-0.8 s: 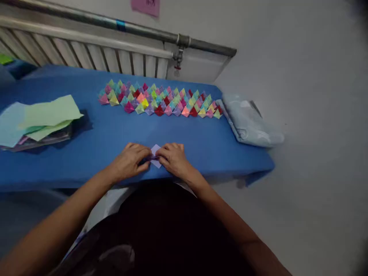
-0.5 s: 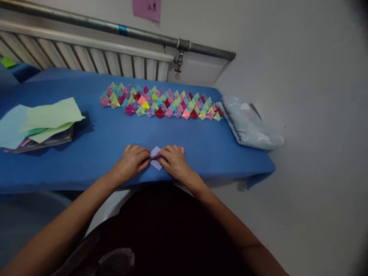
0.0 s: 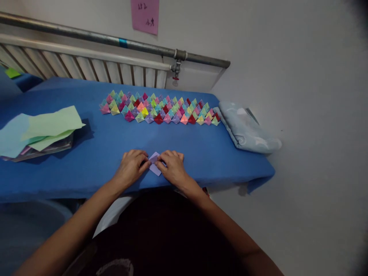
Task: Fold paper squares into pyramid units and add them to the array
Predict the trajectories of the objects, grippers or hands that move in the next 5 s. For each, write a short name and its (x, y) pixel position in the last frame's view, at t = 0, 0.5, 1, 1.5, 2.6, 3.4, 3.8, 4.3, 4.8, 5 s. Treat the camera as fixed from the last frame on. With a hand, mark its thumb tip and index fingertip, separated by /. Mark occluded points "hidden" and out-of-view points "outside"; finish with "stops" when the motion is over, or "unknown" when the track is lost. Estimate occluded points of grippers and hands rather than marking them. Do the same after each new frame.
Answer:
lavender folded paper square: (155, 163) (155, 163) (155, 164) (155, 164) (157, 164) (159, 165) (160, 164) (157, 163) (156, 161) (152, 149)
left hand: (149, 160)/(148, 162) (149, 160)/(147, 163) (150, 159)/(146, 163) (147, 160)/(144, 163) (148, 164)/(157, 163) (154, 164)/(157, 165) (156, 160)/(157, 161) (153, 159)/(156, 154) (151, 158)/(152, 153) (149, 149)/(144, 147)
right hand: (155, 161)/(157, 162) (156, 160)/(157, 163) (156, 159)/(156, 160) (157, 160)/(154, 158) (160, 157)/(154, 155) (162, 155)/(153, 152) (169, 152)/(162, 145) (176, 150)/(173, 144) stops

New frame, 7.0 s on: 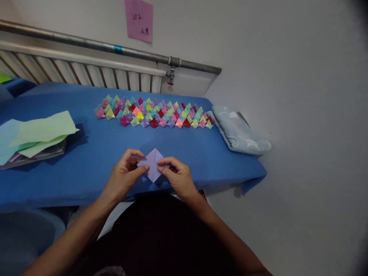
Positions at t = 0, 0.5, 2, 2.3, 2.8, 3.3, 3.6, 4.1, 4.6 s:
left hand: (151, 165)/(144, 158) (151, 166)/(151, 158) (149, 161)/(154, 160) (148, 170)/(154, 169) (146, 173)/(156, 170) stops
right hand: (158, 167)/(156, 165) (158, 168)/(155, 162) (160, 161)/(155, 160) (162, 172)/(155, 170) (162, 176)/(158, 168) (168, 171)/(165, 166) (165, 168)/(164, 170) (164, 167)/(166, 172) (164, 167)/(166, 172)

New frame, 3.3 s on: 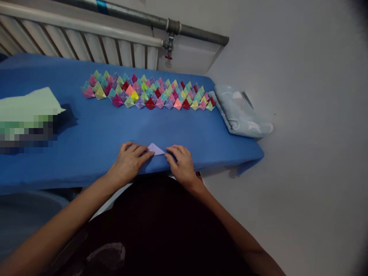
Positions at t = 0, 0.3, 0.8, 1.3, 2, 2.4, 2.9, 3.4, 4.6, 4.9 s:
left hand: (143, 156)/(154, 153) (143, 156)/(154, 153) (143, 157)/(155, 154) (142, 158)/(156, 154) (142, 159)/(156, 154) (142, 159)/(156, 154) (140, 155)/(149, 153) (140, 156)/(148, 154) (135, 158)/(146, 155) (134, 158)/(145, 155)
right hand: (166, 153)/(163, 149) (163, 151)/(162, 153) (161, 150)/(163, 155) (162, 150)/(164, 155) (166, 149)/(164, 148) (163, 151)/(161, 150) (155, 149)/(153, 148) (150, 152)/(152, 149) stops

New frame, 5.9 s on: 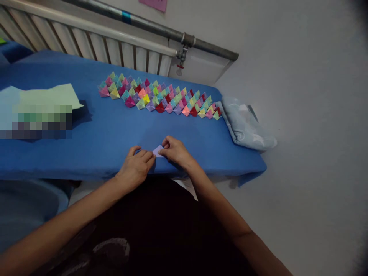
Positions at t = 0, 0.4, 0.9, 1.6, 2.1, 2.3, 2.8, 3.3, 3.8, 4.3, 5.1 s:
left hand: (148, 160)/(156, 157) (149, 160)/(157, 156) (151, 161)/(160, 156) (159, 154)/(160, 153) (157, 153)/(159, 151) (157, 152)/(159, 151) (158, 152)/(160, 151) (158, 152)/(160, 151) (157, 154)/(160, 150) stops
right hand: (159, 152)/(163, 147) (160, 145)/(163, 143) (158, 146)/(163, 145) (179, 146)/(181, 146) (177, 147)/(179, 145) (174, 148)/(175, 148) (169, 155)/(167, 149) (170, 154)/(167, 148) (166, 153)/(166, 148) (165, 152)/(163, 147) (164, 148)/(166, 142)

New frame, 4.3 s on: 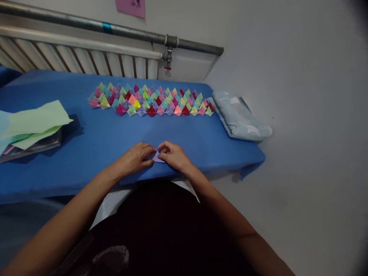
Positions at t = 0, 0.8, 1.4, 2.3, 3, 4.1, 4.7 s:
lavender folded paper square: (157, 157) (158, 155) (157, 156) (155, 157) (150, 157) (145, 159) (146, 160)
left hand: (152, 160)/(156, 154) (152, 160)/(157, 152) (154, 162)/(158, 153) (154, 153)/(152, 150) (149, 153)/(145, 152) (146, 152)/(144, 153) (146, 154)/(147, 155)
right hand: (159, 156)/(157, 151) (158, 151)/(159, 146) (155, 150)/(156, 145) (161, 142)/(159, 145) (152, 154)/(155, 151) (149, 156)/(149, 154) (148, 156)/(147, 154)

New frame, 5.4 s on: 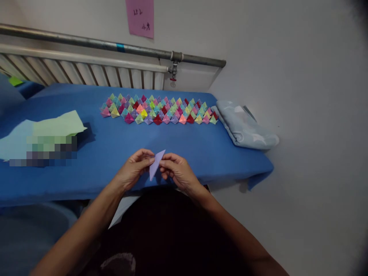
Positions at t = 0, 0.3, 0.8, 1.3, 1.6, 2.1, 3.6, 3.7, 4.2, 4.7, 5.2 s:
lavender folded paper square: (155, 164) (154, 162) (153, 163) (155, 162) (155, 164) (157, 165) (163, 170) (163, 169) (169, 161) (165, 165) (160, 170)
left hand: (155, 159)/(151, 156) (163, 169)/(156, 161) (161, 168)/(154, 161) (160, 169)/(156, 163) (160, 171)/(156, 164) (160, 172)/(157, 167) (162, 162)/(160, 164) (161, 159)/(160, 161) (162, 164)/(163, 165) (164, 160)/(163, 161) (161, 157)/(159, 165)
right hand: (158, 161)/(160, 161) (159, 162)/(161, 161) (158, 162)/(159, 161) (159, 164)/(160, 164) (161, 166)/(161, 166) (163, 166)/(159, 163) (160, 167)/(161, 166) (161, 165)/(162, 166) (168, 160)/(166, 157) (165, 164)/(160, 161) (166, 167)/(155, 164)

